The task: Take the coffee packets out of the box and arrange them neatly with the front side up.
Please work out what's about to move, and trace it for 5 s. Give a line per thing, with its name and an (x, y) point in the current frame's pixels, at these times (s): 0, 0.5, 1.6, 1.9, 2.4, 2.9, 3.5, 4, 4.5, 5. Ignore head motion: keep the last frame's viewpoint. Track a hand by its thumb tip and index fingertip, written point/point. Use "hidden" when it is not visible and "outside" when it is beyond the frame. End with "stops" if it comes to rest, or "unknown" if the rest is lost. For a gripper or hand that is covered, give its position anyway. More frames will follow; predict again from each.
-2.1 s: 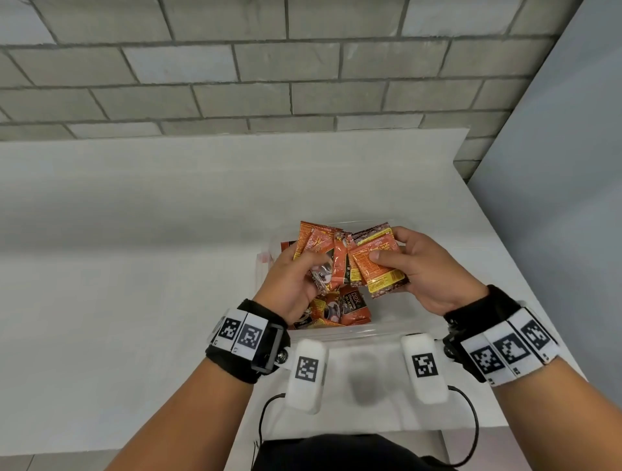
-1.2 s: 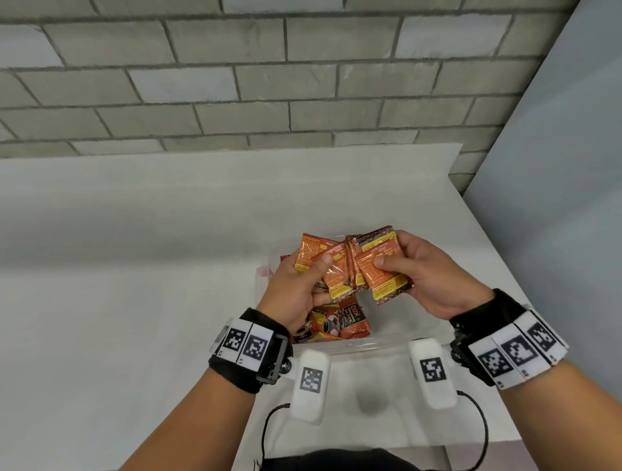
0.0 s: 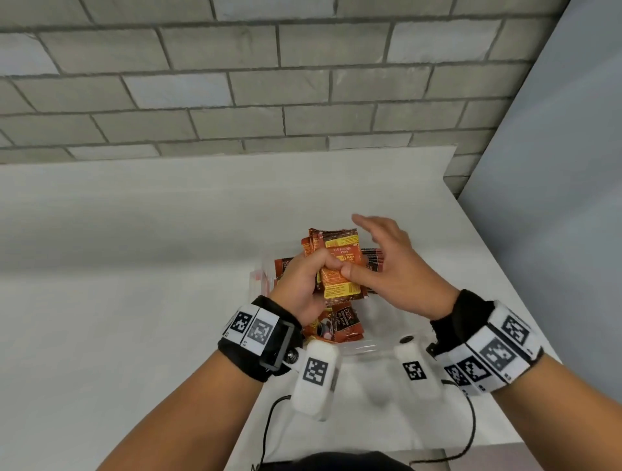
stack of orange coffee packets: (335, 262) (347, 260) (327, 271) (310, 275) (304, 267) (314, 273) (281, 252) (267, 251) (269, 256) (272, 257)
orange coffee packet: hidden hidden (330, 271) (340, 260) (318, 268) (343, 271) (352, 249) (364, 276) stops
orange coffee packet: hidden hidden hidden hidden hidden hidden (286, 253) (272, 253) (273, 256) (276, 257)
left hand: (344, 264)/(357, 249) (348, 233)/(370, 237) (334, 270)/(346, 241) (321, 256)/(335, 241) (314, 265)/(321, 237) (336, 279)/(341, 257) (299, 244)/(295, 227) (275, 241)/(280, 224) (276, 243)/(280, 228) (281, 244)/(282, 234)
right hand: (341, 267)/(347, 215) (330, 296)/(334, 212) (334, 270)/(339, 230) (344, 260)/(344, 228) (338, 283)/(339, 253) (344, 252)/(323, 232) (366, 240)/(362, 239) (374, 264)/(374, 269) (380, 265)/(378, 267) (374, 264)/(375, 264)

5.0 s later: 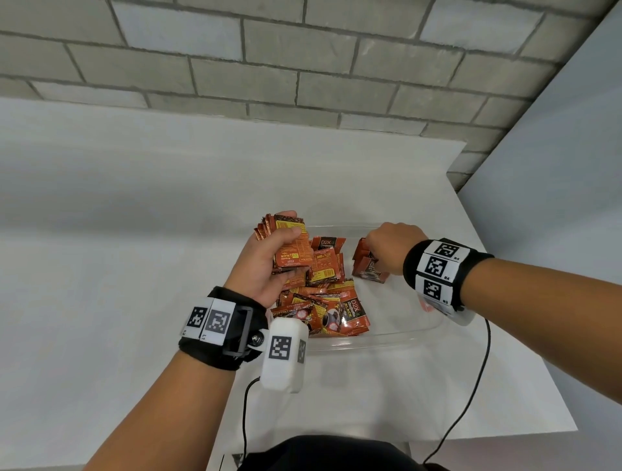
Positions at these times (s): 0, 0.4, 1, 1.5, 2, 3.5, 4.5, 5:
stack of orange coffee packets: (287, 241) (290, 241) (325, 252) (317, 238) (333, 244) (295, 237) (301, 243) (337, 246)
orange coffee packet: (292, 242) (295, 243) (335, 254) (352, 243) (366, 255) (372, 266) (375, 267) hidden
orange coffee packet: hidden hidden hidden hidden hidden (301, 240) (306, 246) (349, 248)
left hand: (298, 228)/(300, 216) (300, 229)/(303, 214) (339, 229)/(344, 230) (338, 235)/(342, 212) (356, 246)/(362, 219) (309, 219)/(314, 215) (311, 231)/(318, 221) (359, 225)/(353, 223)
right hand: (383, 256)/(387, 257) (379, 260)/(388, 249) (342, 249)/(343, 220) (363, 270)/(365, 244) (375, 233)/(366, 222) (388, 264)/(387, 259) (381, 253)/(386, 249) (355, 246)/(358, 226)

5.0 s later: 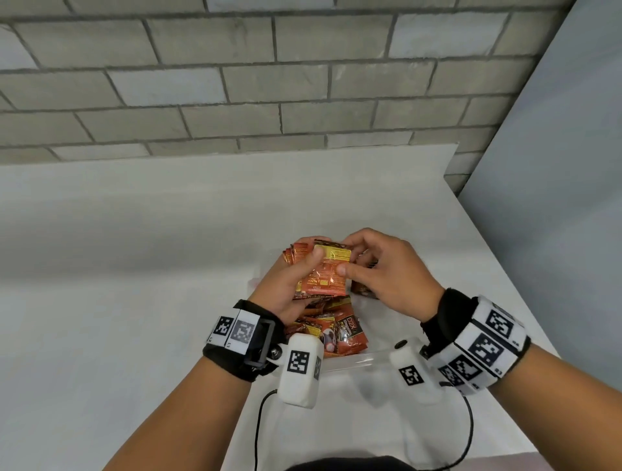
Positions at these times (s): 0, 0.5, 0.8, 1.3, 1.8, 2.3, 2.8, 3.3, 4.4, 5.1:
stack of orange coffee packets: (317, 268) (307, 262) (320, 267) (303, 267) (295, 268) (296, 268) (306, 269) (306, 271) (320, 287) (286, 277)
orange coffee packet: (328, 269) (338, 269) (354, 279) (371, 283) (368, 284) (369, 285) (371, 285) hidden hidden hidden
orange coffee packet: hidden hidden hidden (308, 271) (300, 270) (300, 270) (311, 270) (343, 257) (348, 266) (365, 281)
orange coffee packet: hidden hidden hidden hidden hidden hidden hidden (307, 272) (326, 292) (290, 281)
left hand: (331, 247)/(334, 242) (330, 262)/(333, 232) (348, 268)/(346, 239) (325, 252)/(325, 242) (313, 251)/(313, 240) (311, 250)/(314, 243) (313, 257)/(321, 242) (291, 233)/(318, 243) (342, 287)/(343, 252) (295, 254)/(300, 247)
right hand: (336, 266)/(337, 246) (349, 278)/(345, 250) (358, 256)/(349, 244) (384, 275)/(383, 278) (386, 271)/(387, 276) (383, 273)/(382, 272) (357, 266)/(363, 261) (358, 260)/(363, 255) (350, 241)/(338, 227) (375, 277)/(368, 278)

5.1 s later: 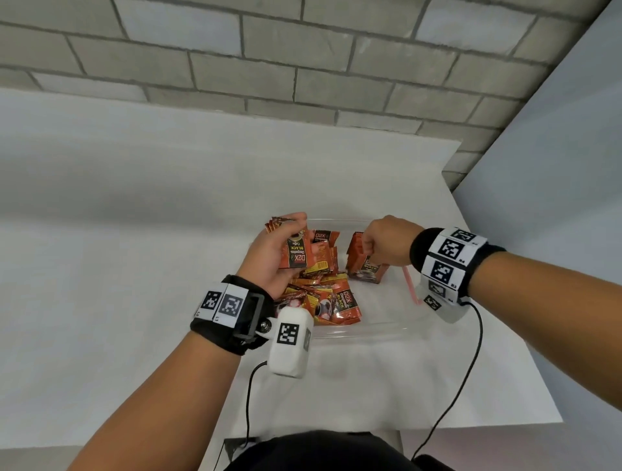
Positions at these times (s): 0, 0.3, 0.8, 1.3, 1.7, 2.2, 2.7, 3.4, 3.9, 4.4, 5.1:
stack of orange coffee packets: (292, 244) (286, 245) (292, 243) (316, 242) (322, 239) (325, 241) (302, 238) (291, 239) (293, 241) (318, 241) (329, 248)
orange coffee packet: (295, 248) (290, 248) (296, 246) (337, 240) (360, 236) (366, 230) (368, 264) (366, 267) (366, 268) (376, 272) (376, 272)
orange coffee packet: hidden hidden hidden hidden (330, 241) (333, 244) (306, 239) (294, 240) (296, 242) (323, 239) (369, 225)
left hand: (303, 222)/(308, 215) (298, 223)/(303, 217) (301, 221)/(309, 217) (337, 228)/(337, 213) (332, 206)/(344, 214) (360, 240)/(351, 212) (313, 215)/(320, 211) (304, 216)/(311, 212) (305, 217)/(311, 213) (327, 227)/(336, 216) (357, 231)/(353, 221)
right hand: (374, 256)/(367, 256) (376, 256)/(373, 258) (373, 260)/(375, 256) (357, 239)/(355, 237) (370, 242)/(367, 238) (377, 227)/(379, 223) (375, 262)/(374, 263) (386, 259)/(387, 262) (385, 263)/(388, 263) (356, 229)/(357, 228) (372, 228)/(381, 218)

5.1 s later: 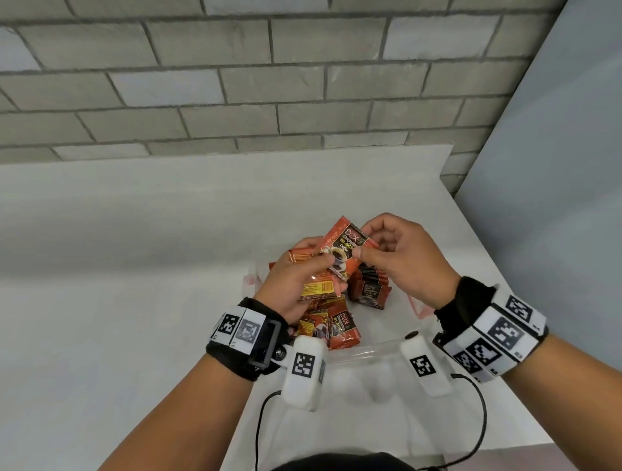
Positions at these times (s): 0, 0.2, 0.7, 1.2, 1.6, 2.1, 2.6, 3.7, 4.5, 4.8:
stack of orange coffee packets: (314, 274) (316, 275) (284, 267) (275, 271) (279, 271) (310, 267) (308, 267) (300, 269) (281, 265) (282, 266)
orange coffee packet: (345, 248) (347, 250) (362, 291) (365, 292) (365, 294) (369, 294) (369, 294) (369, 294) hidden hidden
orange coffee packet: (317, 277) (319, 277) (284, 269) (273, 273) (278, 272) (317, 266) (342, 258) (344, 267) (364, 296) (366, 297)
left hand: (339, 255)/(336, 244) (338, 259)/(338, 243) (291, 242)/(296, 236) (282, 246)/(288, 241) (286, 246)/(293, 241) (320, 249)/(324, 241) (322, 238)/(333, 244) (325, 260)/(323, 247) (297, 247)/(301, 243) (297, 246)/(302, 244)
right hand: (352, 249)/(359, 239) (364, 239)/(364, 239) (380, 290)/(380, 293) (382, 291)/(385, 284) (381, 292)/(384, 283) (345, 261)/(342, 235) (350, 264)/(360, 260) (368, 258)/(361, 254) (381, 291)/(384, 294) (382, 292)/(382, 291)

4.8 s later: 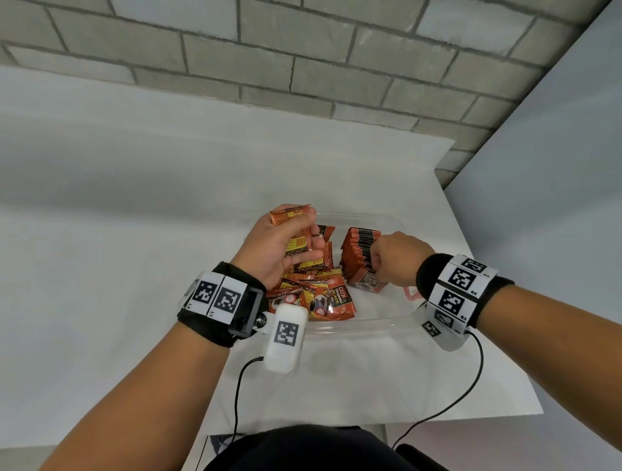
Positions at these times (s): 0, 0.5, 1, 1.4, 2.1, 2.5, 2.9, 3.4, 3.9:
orange coffee packet: hidden (298, 240) (301, 243) (345, 238) (364, 230) (369, 224) (380, 276) (373, 278) (369, 278)
left hand: (315, 212)/(318, 211) (309, 226)/(314, 225) (310, 235)/(319, 228) (360, 232)/(361, 226) (351, 213)/(353, 198) (356, 226)/(359, 211) (365, 212)/(352, 226) (363, 218)/(346, 239) (361, 228)/(353, 244)
right hand: (381, 270)/(379, 270) (383, 267)/(382, 264) (378, 268)/(383, 264) (364, 232)/(367, 229) (381, 250)/(378, 246) (381, 226)/(384, 217) (384, 266)/(380, 262) (380, 274)/(377, 275) (379, 273)/(377, 269)

